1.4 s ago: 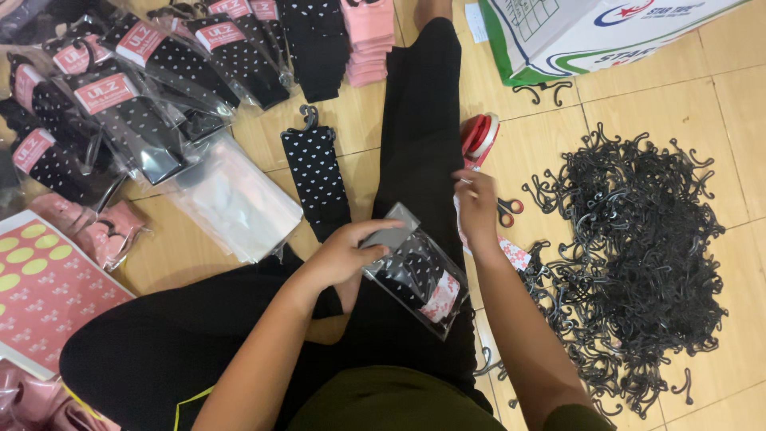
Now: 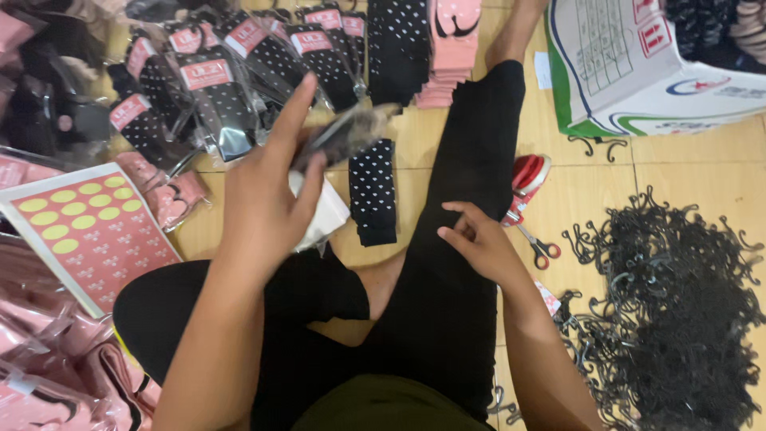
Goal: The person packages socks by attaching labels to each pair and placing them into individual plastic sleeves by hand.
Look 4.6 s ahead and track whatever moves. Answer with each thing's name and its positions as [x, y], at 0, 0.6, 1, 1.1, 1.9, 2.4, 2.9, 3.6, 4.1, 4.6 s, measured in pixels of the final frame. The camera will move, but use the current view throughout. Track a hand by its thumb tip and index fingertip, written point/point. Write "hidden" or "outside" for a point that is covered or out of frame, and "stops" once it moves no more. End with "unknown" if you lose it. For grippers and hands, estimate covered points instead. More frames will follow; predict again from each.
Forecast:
black heart-patterned socks in clear plastic sleeve: [341, 135] [343, 70] stops
black heart-patterned sock pair with hook: [373, 189] [369, 180] [423, 247] [452, 272] [456, 276] [455, 279] [459, 274] [473, 273] [469, 270] [458, 263]
pink and white floral paper label: hidden hidden hidden hidden [555, 253] [440, 254] [437, 255] [452, 250] [468, 258] [458, 247]
left hand: [318, 158]/[306, 83] [329, 209]/[323, 187] [434, 248]/[430, 223] [465, 253]/[458, 232] [461, 267]/[453, 237] [443, 259]/[438, 247] [455, 257]/[440, 238] [417, 251]/[412, 241] [464, 259]/[459, 235] [455, 246]/[450, 217]
right hand: [442, 232]/[442, 208] [375, 151]/[382, 135] [419, 262]/[434, 234] [451, 312]/[450, 282] [559, 249]/[560, 245] [468, 261]/[487, 234] [468, 257]/[481, 246] [481, 257]/[490, 245] [478, 258]/[485, 246] [519, 214]/[525, 209]

